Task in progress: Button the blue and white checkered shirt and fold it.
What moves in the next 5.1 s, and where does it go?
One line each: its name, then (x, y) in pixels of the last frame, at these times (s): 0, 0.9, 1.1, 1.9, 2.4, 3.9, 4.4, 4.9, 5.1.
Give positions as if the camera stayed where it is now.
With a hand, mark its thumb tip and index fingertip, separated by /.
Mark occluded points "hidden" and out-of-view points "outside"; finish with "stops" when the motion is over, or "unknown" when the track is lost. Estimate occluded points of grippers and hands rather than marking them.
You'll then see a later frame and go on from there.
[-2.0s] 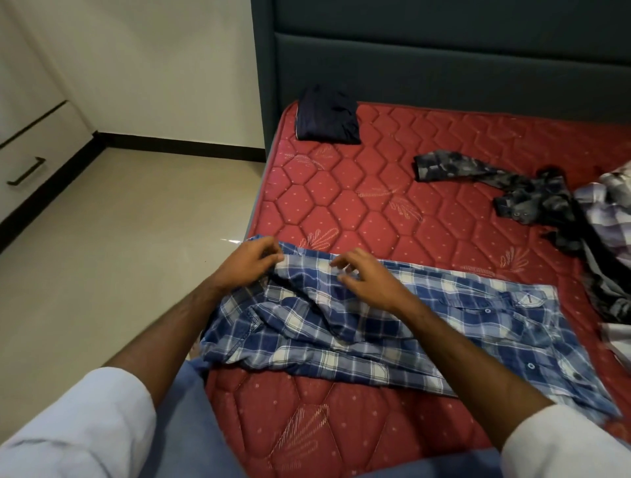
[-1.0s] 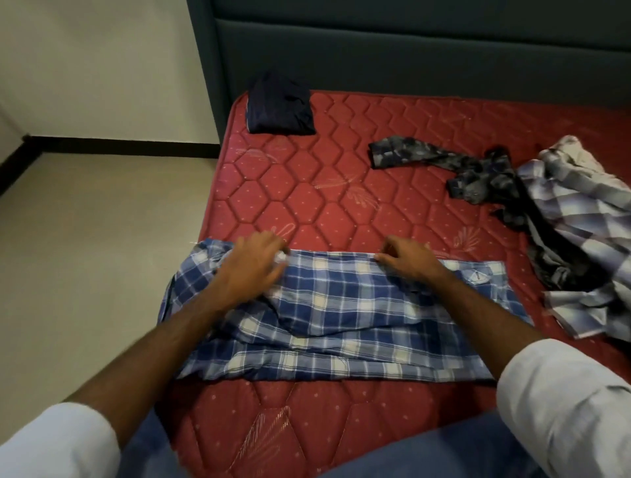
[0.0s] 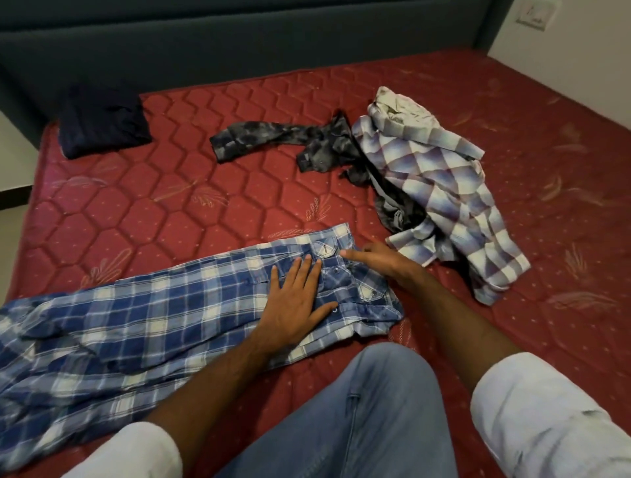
blue and white checkered shirt: (187, 330) (195, 332) (195, 332) (196, 332) (195, 331) (151, 343) (127, 353) (105, 363) (103, 356)
left hand: (334, 300)/(316, 260) (335, 318)/(324, 276) (335, 317)/(325, 276) (336, 325)/(327, 279) (349, 328)/(330, 274) (288, 253)/(307, 234) unknown
right hand: (338, 254)/(348, 261) (384, 319)/(398, 300) (388, 332)/(405, 325) (385, 324)/(393, 307) (399, 278)/(398, 289) (315, 219)/(297, 227) unknown

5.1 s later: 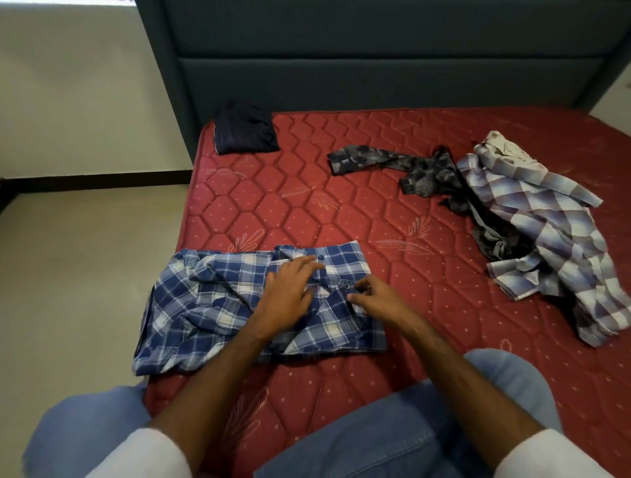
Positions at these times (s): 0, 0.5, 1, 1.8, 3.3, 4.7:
blue and white checkered shirt: (254, 304) (267, 313) (266, 309) (345, 285) (306, 303) (307, 305)
left hand: (311, 288)/(318, 264) (297, 287)/(304, 283) (270, 271)/(268, 253) (379, 304)/(377, 269) (270, 317)/(242, 314) (253, 285)/(250, 275)
right hand: (345, 294)/(354, 288) (330, 292)/(333, 298) (345, 260)/(343, 260) (398, 230)/(395, 229) (332, 284)/(334, 283) (350, 285)/(358, 278)

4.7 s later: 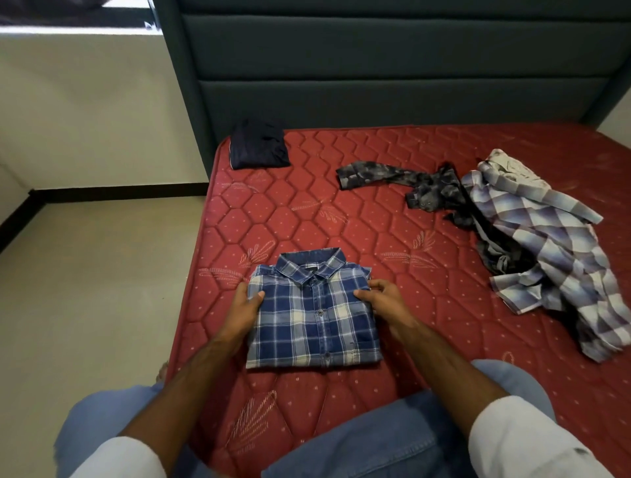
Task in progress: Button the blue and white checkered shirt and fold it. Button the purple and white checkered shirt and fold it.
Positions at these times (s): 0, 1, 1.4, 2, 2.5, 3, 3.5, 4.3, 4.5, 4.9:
blue and white checkered shirt: (314, 313) (311, 166) (315, 120) (323, 142) stops
purple and white checkered shirt: (550, 246) (550, 246) (550, 246) (550, 246) (550, 246) (551, 246) (548, 245) (541, 125) (496, 139) (508, 136)
cream patterned garment: (513, 168) (513, 168) (513, 168) (513, 168) (513, 168) (513, 168) (513, 168) (513, 168) (527, 243) (542, 252)
left hand: (263, 294)/(261, 284) (286, 161)/(284, 162) (295, 132)/(287, 128) (311, 178)/(305, 164) (360, 259)/(353, 247) (428, 276)/(421, 265) (487, 216)/(486, 219) outside outside outside
right hand: (355, 296)/(363, 289) (336, 161)/(337, 154) (338, 120)/(339, 123) (340, 177)/(348, 168) (393, 268)/(391, 252) (561, 233)/(589, 208) (552, 201)/(553, 211) (546, 180)/(547, 173) (554, 175)/(552, 182) outside

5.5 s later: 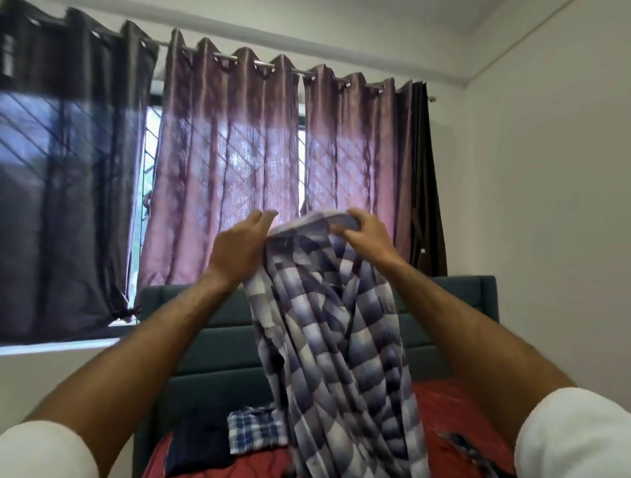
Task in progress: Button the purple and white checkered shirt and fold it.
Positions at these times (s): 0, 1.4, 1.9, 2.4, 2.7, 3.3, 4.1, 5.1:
purple and white checkered shirt: (335, 350) (265, 382) (250, 412) outside (245, 446) (253, 415) (246, 414) (250, 380)
left hand: (268, 243)/(273, 224) (188, 259)/(193, 265) (181, 306)/(187, 314) (154, 455)/(142, 458) (204, 311)/(215, 306) (229, 291)/(225, 283) (245, 272)/(238, 259) (178, 234)/(183, 232)
right hand: (331, 231)/(337, 228) (311, 264)/(308, 262) (311, 288)/(306, 291) (307, 448)/(308, 444) (283, 304)/(275, 300) (259, 295)/(250, 294) (247, 279)/(260, 276) (335, 231)/(337, 225)

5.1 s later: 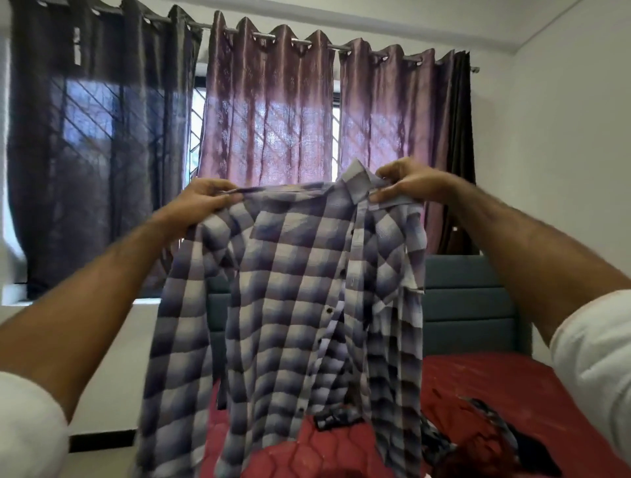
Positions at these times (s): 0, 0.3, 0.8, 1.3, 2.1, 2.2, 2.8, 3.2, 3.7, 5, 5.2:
purple and white checkered shirt: (301, 320) (302, 352) (289, 431) (275, 477) outside outside outside outside outside outside outside
cream patterned garment: (405, 447) (405, 447) (405, 447) (405, 447) (405, 447) (405, 447) outside outside stops
left hand: (245, 201)/(248, 199) (239, 222)/(256, 207) (217, 332)/(233, 338) (220, 399)/(230, 400) (302, 470)/(295, 451) (302, 475)/(294, 452) outside outside outside outside outside
right hand: (373, 202)/(375, 197) (386, 229)/(384, 231) (326, 327)/(328, 323) (304, 390)/(302, 387) (347, 455)/(353, 462) (368, 430)/(373, 431) outside outside outside outside outside

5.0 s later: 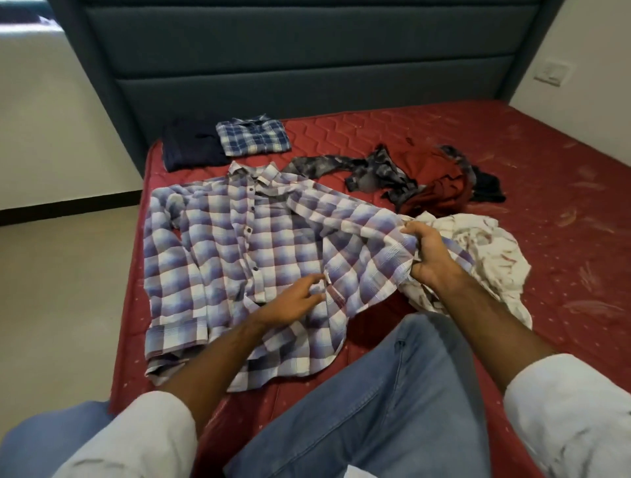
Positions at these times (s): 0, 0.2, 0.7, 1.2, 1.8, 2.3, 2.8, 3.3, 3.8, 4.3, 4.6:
purple and white checkered shirt: (271, 266) (279, 261) (267, 266) (263, 268) (253, 266) stops
left hand: (327, 293)/(329, 279) (365, 311)/(365, 288) (298, 356)/(308, 325) (210, 362)/(214, 334) (159, 357)/(163, 345) (153, 368)/(149, 366) (255, 323)/(256, 319) (258, 326)/(254, 326) (253, 328)/(254, 327) stops
right hand: (402, 233)/(397, 232) (421, 228)/(413, 222) (323, 270)/(311, 262) (256, 353)/(250, 328) (229, 344)/(225, 342) (225, 387)/(227, 385) (277, 353)/(287, 333) (279, 310)/(282, 311) (267, 332)/(269, 334) (260, 328)/(260, 327) (265, 327)/(261, 330)

